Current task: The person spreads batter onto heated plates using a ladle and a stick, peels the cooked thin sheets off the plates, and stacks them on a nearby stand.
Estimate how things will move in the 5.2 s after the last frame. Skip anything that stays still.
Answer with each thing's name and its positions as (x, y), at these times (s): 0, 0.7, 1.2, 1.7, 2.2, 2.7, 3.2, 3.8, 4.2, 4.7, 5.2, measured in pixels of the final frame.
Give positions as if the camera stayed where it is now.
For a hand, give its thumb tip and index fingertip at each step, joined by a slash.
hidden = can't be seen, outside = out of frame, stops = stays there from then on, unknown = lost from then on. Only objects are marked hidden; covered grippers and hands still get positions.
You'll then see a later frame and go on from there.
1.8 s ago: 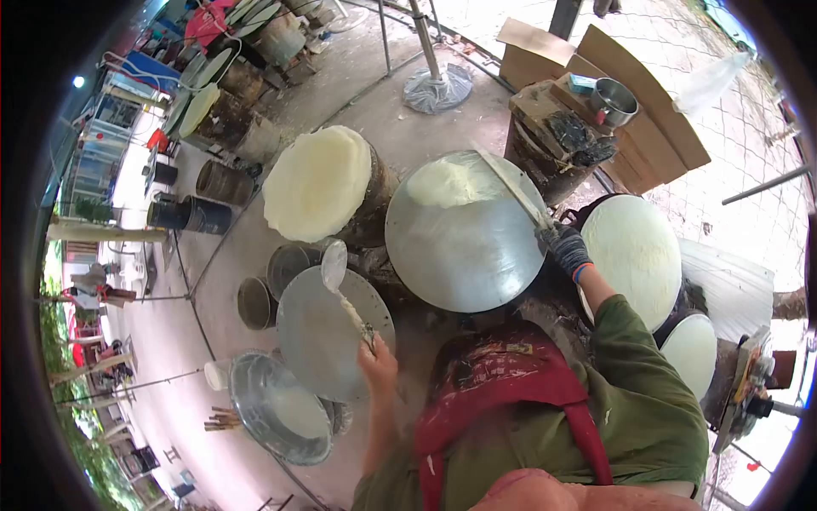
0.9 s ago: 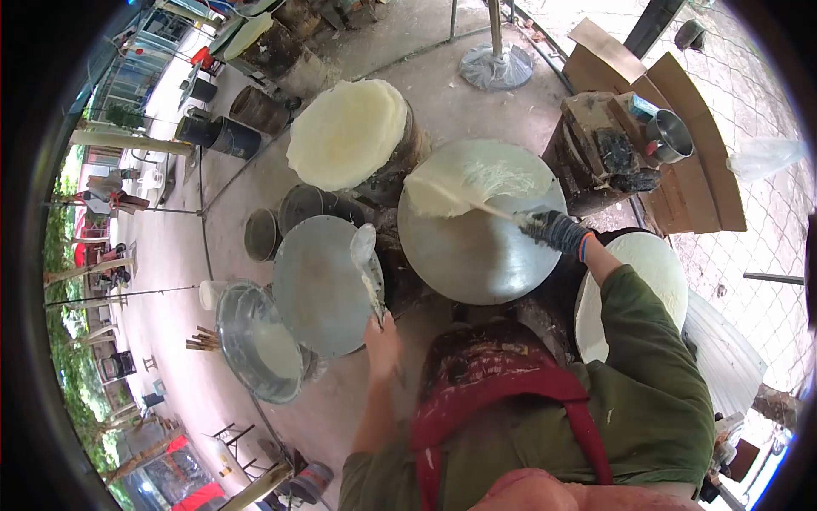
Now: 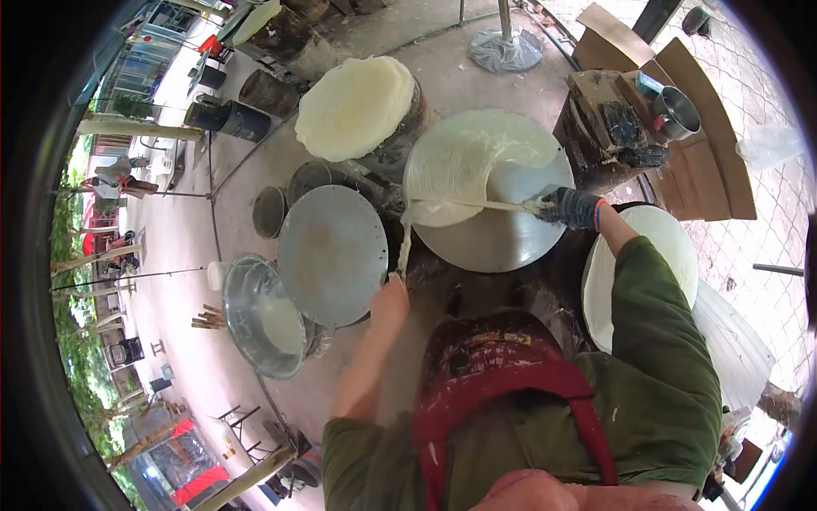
metal ladle: (406, 240) (318, 255) (336, 282) (376, 291) (380, 292) (402, 284) (479, 193) (432, 234) (301, 248) (269, 248) (252, 295)
long wooden spreading stick: (475, 204) (454, 212) (497, 221) (531, 208) (526, 146) (544, 228) (542, 231) (543, 223) (442, 240) (335, 242) (302, 257)
left hand: (401, 284)/(395, 282) (327, 305)/(329, 305) (351, 330)/(353, 330) (389, 335)/(391, 337) (393, 340)/(394, 342) (412, 322)/(413, 326) (477, 213)/(476, 221) (409, 251)/(416, 258) (302, 271)/(316, 278) (284, 272)/(280, 270) (265, 326)/(266, 325)
right hand: (541, 217)/(541, 217) (441, 264)/(444, 263) (501, 284)/(506, 280) (537, 276)/(545, 272) (562, 186)/(572, 186) (563, 275)/(555, 282) (538, 284)/(531, 286) (539, 285)/(532, 286) (484, 291)/(488, 282) (346, 288)/(353, 282) (326, 283)/(331, 278)

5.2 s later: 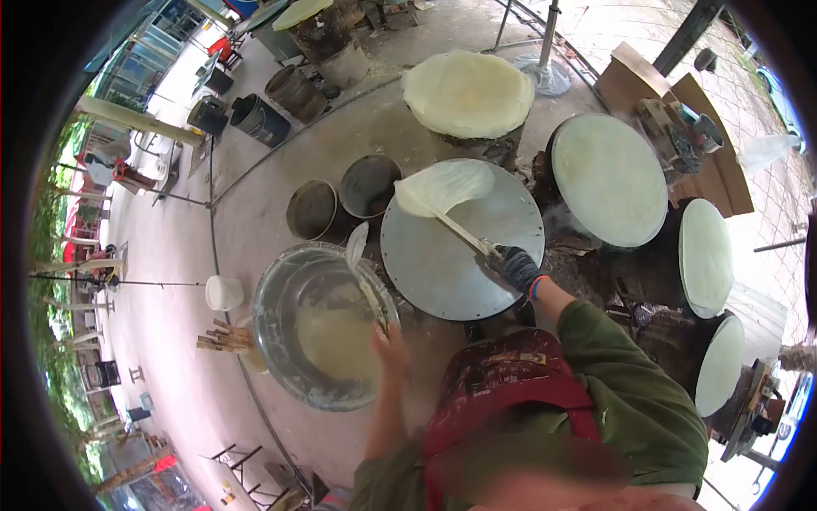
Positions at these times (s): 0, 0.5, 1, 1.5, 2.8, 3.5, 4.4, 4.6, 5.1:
metal ladle: (365, 278) (375, 327) (388, 352) (389, 319) (354, 408) (422, 395) (442, 393) (446, 382) (463, 363)
long wooden spreading stick: (456, 226) (478, 204) (454, 216) (460, 256) (476, 262) (502, 272) (438, 191) (536, 192) (516, 241)
left hand: (389, 323)/(386, 323) (405, 356)/(406, 361) (421, 377)/(418, 378) (415, 342)/(409, 344) (385, 433)/(388, 434) (450, 412)/(454, 413) (481, 412)/(484, 412) (480, 401)/(482, 402) (498, 385)/(503, 386)
right hand: (496, 255)/(495, 253) (507, 217)/(507, 215) (501, 216)/(494, 215) (511, 229)/(500, 226) (481, 315)/(485, 312) (542, 296)/(542, 292) (500, 215)/(497, 197) (566, 247)/(558, 244) (562, 256)/(555, 253)

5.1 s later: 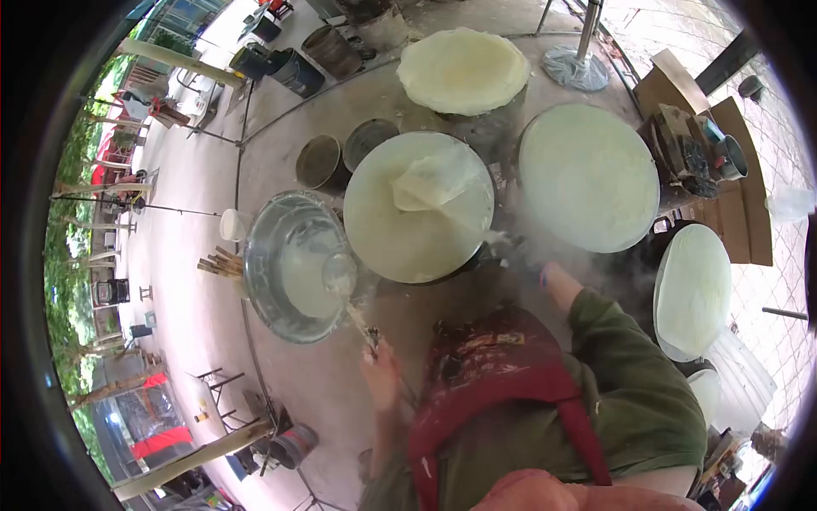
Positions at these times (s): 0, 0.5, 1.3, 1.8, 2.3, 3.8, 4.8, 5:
metal ladle: (354, 310) (358, 218) (355, 244) (433, 262) (663, 317) (730, 343) (679, 384) (619, 353)
long wooden spreading stick: (453, 216) (450, 220) (423, 254) (530, 284) (719, 352) (724, 451) (732, 443) (754, 439)
thin round cooked sheet: (693, 289) (693, 289) (693, 289) (693, 289) (693, 296) (693, 414) (685, 419) (703, 429)
thin round cooked sheet: (705, 393) (705, 393) (705, 393) (705, 393) (705, 393) hidden hidden (702, 427)
left hand: (380, 340)/(388, 344) (369, 243)/(371, 250) (335, 265)/(337, 262) (392, 275)/(407, 284) (633, 333)/(646, 348) (720, 340)/(720, 357) (656, 397)/(662, 411) (583, 370)/(594, 382)
right hand: (499, 240)/(495, 236) (494, 255)/(493, 246) (441, 294)/(442, 292) (539, 356)/(547, 347) (697, 353)/(691, 362) (689, 458)/(688, 463) (690, 461)/(696, 459) (718, 456)/(724, 454)

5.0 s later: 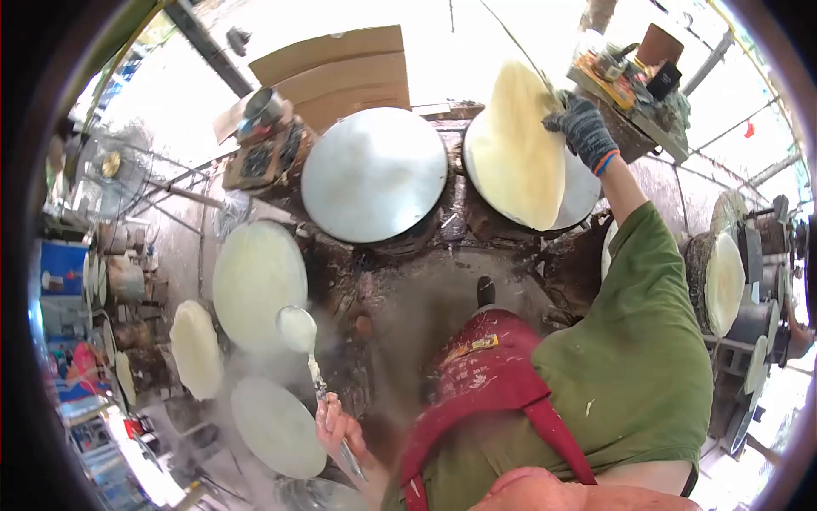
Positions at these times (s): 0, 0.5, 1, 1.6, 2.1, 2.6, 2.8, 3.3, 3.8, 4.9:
metal ladle: (313, 365) (289, 501) outside outside outside outside outside outside outside outside
long wooden spreading stick: (521, 49) (131, 229) (99, 364) (203, 426) (207, 432) outside (329, 508) outside outside outside
thin round cooked sheet: (521, 146) (308, 254) (163, 305) (191, 356) (198, 351) stops
thin round cooked sheet: (521, 146) (297, 271) (159, 313) (193, 353) hidden hidden hidden hidden hidden hidden
left hand: (316, 407)/(327, 400) outside/(306, 510) outside outside outside outside outside outside outside outside
right hand: (547, 119)/(548, 105) (189, 257)/(194, 244) (118, 349)/(115, 344) (196, 395)/(196, 394) (207, 408)/(196, 407) (341, 504)/(344, 499) (339, 506)/(343, 503) outside outside outside

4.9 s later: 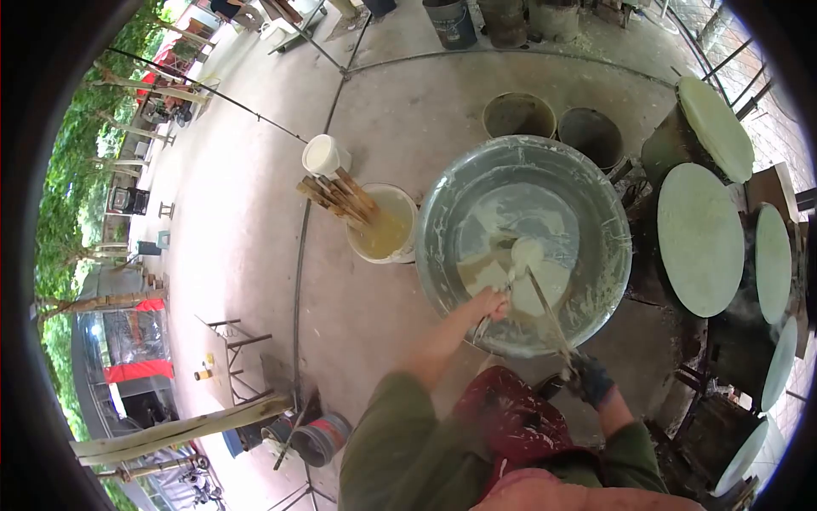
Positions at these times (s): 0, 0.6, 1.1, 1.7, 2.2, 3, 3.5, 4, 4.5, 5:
metal ladle: (512, 277) (551, 274) (532, 337) (582, 462) (613, 378) (773, 412) hidden (794, 384) hidden hidden
long wooden spreading stick: (546, 310) (588, 328) (554, 383) (605, 445) (690, 418) (753, 427) (774, 433) (784, 405) (781, 386) (783, 374)
left hand: (509, 296)/(505, 305) (540, 297)/(538, 294) (532, 345)/(529, 356) (546, 471)/(558, 477) (600, 398)/(602, 406) (767, 419)/(760, 431) unknown
right hand: (575, 362)/(569, 360) (586, 369)/(578, 368) (551, 415)/(542, 417) outside/(602, 504) (640, 488)/(659, 475) (719, 462)/(722, 455) (757, 451)/(759, 448) (770, 418)/(768, 420) (768, 397)/(766, 398) (771, 394)/(769, 394)

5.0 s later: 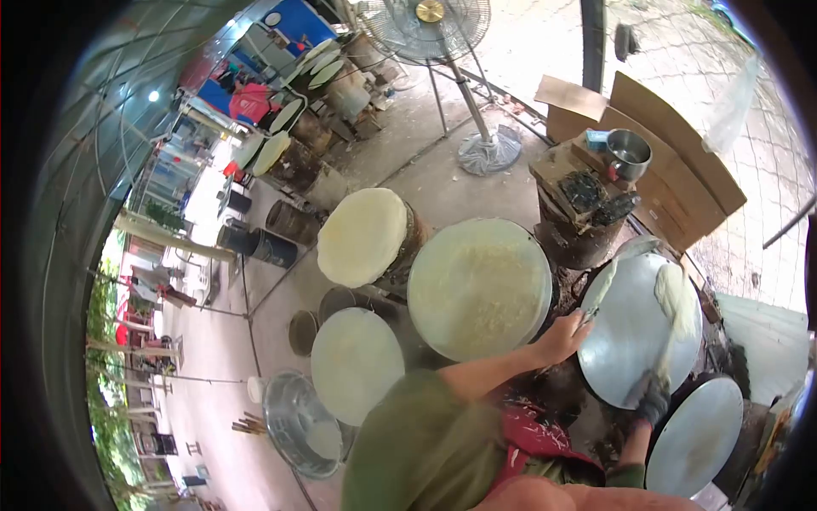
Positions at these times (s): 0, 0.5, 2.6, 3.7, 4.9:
metal ladle: (603, 284) (550, 303) (563, 331) (526, 325) (558, 403)
long wooden spreading stick: (671, 326) (689, 351) (646, 345) (592, 314) (654, 372)
left hand: (590, 323)/(586, 318) (551, 359)/(552, 354) (564, 367)/(552, 367) (504, 382)/(502, 381) (543, 443)/(542, 444)
right hand: (656, 375)/(658, 371) (676, 383)/(675, 380) (682, 373)/(680, 366) (570, 368)/(567, 369) (637, 425)/(641, 420)

